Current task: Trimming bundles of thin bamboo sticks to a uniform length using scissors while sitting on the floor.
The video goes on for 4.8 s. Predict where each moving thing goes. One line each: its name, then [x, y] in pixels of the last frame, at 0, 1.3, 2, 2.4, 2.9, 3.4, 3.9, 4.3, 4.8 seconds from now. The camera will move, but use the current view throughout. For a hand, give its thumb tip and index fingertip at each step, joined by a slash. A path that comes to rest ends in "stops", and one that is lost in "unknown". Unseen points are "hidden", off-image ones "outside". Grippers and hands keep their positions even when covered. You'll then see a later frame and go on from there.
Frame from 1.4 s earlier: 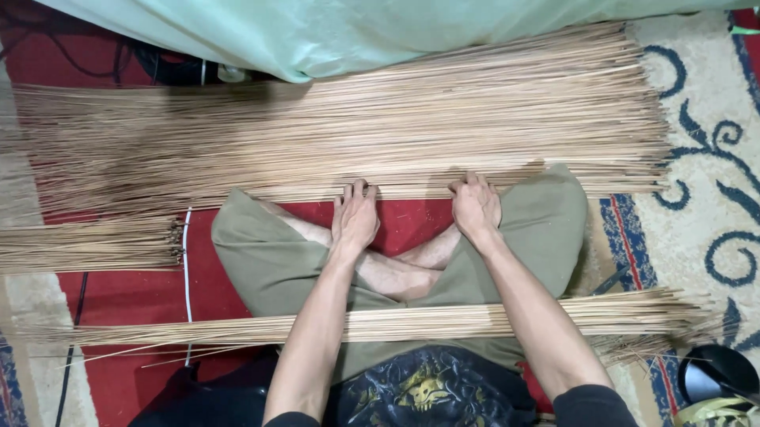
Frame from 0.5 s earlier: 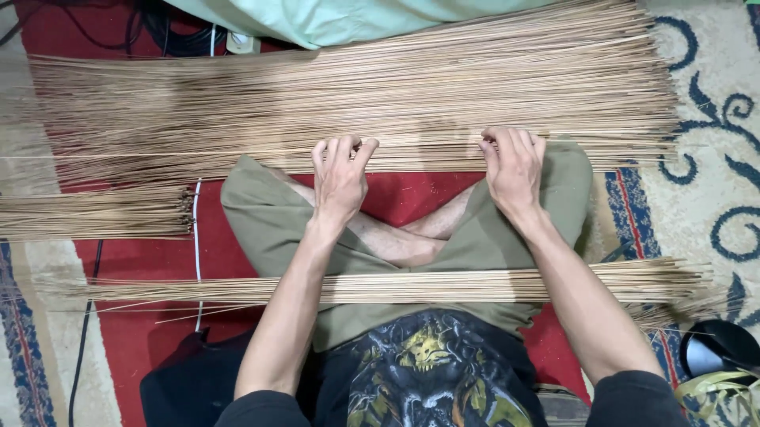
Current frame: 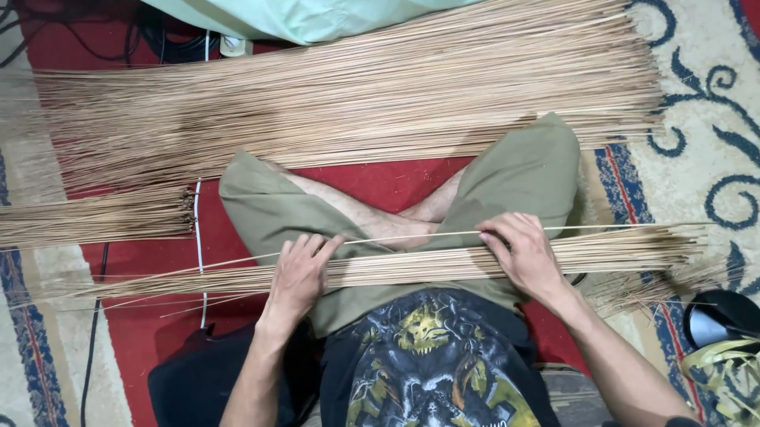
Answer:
single thin bamboo stick: hidden hidden hidden [395, 141] [386, 257] hidden hidden hidden hidden
left hand: [322, 256]/[344, 239] [360, 161]/[363, 152] [357, 148]/[360, 146] [368, 150]/[368, 149] [337, 264]/[338, 259] [331, 265]/[325, 271] [362, 177]/[360, 170] [366, 159]/[361, 149] [370, 155]/[374, 151]
right hand: [478, 236]/[476, 232] [440, 152]/[438, 146] [437, 137]/[435, 138] [458, 147]/[460, 140] [478, 257]/[477, 251] [478, 269]/[474, 262] [444, 169]/[443, 167] [444, 150]/[441, 148] [452, 145]/[453, 141]

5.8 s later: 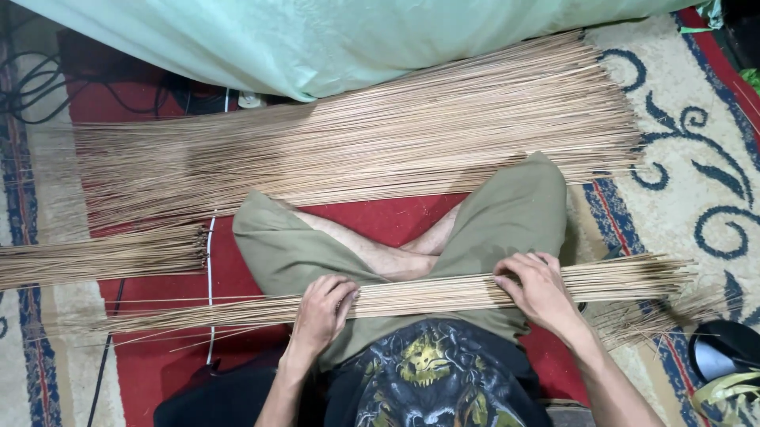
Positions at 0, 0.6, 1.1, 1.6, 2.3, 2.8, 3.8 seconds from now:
single thin bamboo stick: hidden hidden hidden hidden [393, 172] [392, 261] hidden
left hand: [356, 293]/[358, 289] [362, 233]/[365, 227] [350, 188]/[352, 186] [350, 178]/[354, 177] [356, 183]/[363, 177] [325, 271]/[330, 264] [357, 194]/[356, 186]
right hand: [498, 282]/[497, 275] [460, 229]/[456, 221] [439, 179]/[438, 179] [440, 179]/[441, 182] [463, 175]/[463, 171] [483, 259]/[480, 255] [446, 196]/[444, 188]

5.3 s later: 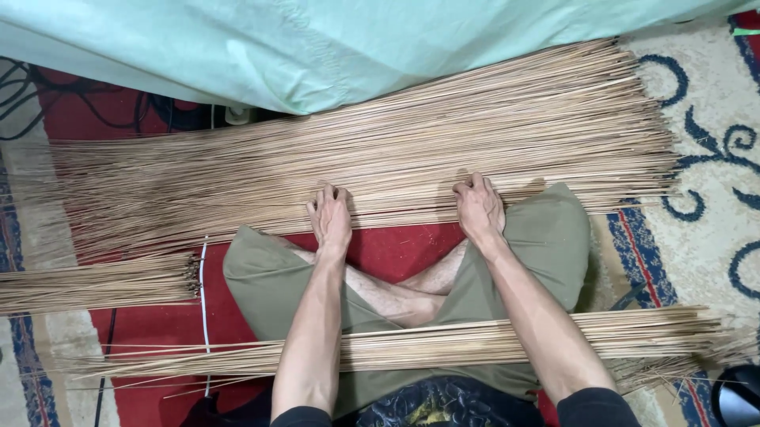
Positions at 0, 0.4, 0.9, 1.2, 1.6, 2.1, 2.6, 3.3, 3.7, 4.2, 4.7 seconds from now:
single thin bamboo stick: hidden hidden [383, 207] [371, 292] hidden hidden hidden hidden hidden hidden hidden
single thin bamboo stick: hidden hidden hidden hidden hidden hidden hidden hidden [400, 202] [399, 300] hidden
left hand: [340, 205]/[348, 200] [345, 203]/[350, 202] [346, 222]/[350, 216] [333, 309]/[342, 299] [340, 374]/[348, 358] [360, 304]/[360, 295] [370, 197]/[372, 192] [372, 191]/[372, 186] [375, 207]/[374, 206] [357, 310]/[361, 305] [352, 378]/[353, 365]
right hand: [457, 195]/[455, 194] [454, 194]/[456, 192] [484, 204]/[481, 198] [507, 272]/[506, 266] [511, 355]/[511, 348] [485, 289]/[482, 284] [451, 191]/[449, 187] [449, 185]/[452, 181] [456, 198]/[456, 195] [490, 297]/[490, 291] [487, 366]/[489, 361]

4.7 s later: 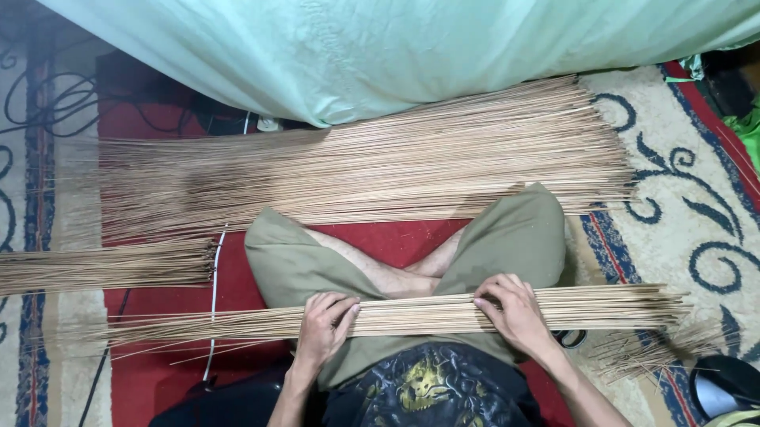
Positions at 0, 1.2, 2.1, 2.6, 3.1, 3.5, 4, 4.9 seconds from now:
left hand: [359, 307]/[360, 297] [404, 318]/[384, 309] [398, 293]/[396, 295] [393, 286]/[395, 290] [392, 286]/[393, 289] [395, 289]/[395, 290] [395, 282]/[394, 284] [398, 282]/[395, 283]
right hand: [476, 299]/[478, 297] [463, 322]/[462, 307] [422, 295]/[424, 291] [419, 272]/[424, 266] [418, 291]/[421, 289] [417, 282]/[421, 281] [420, 283]/[425, 283] [419, 275]/[425, 273]

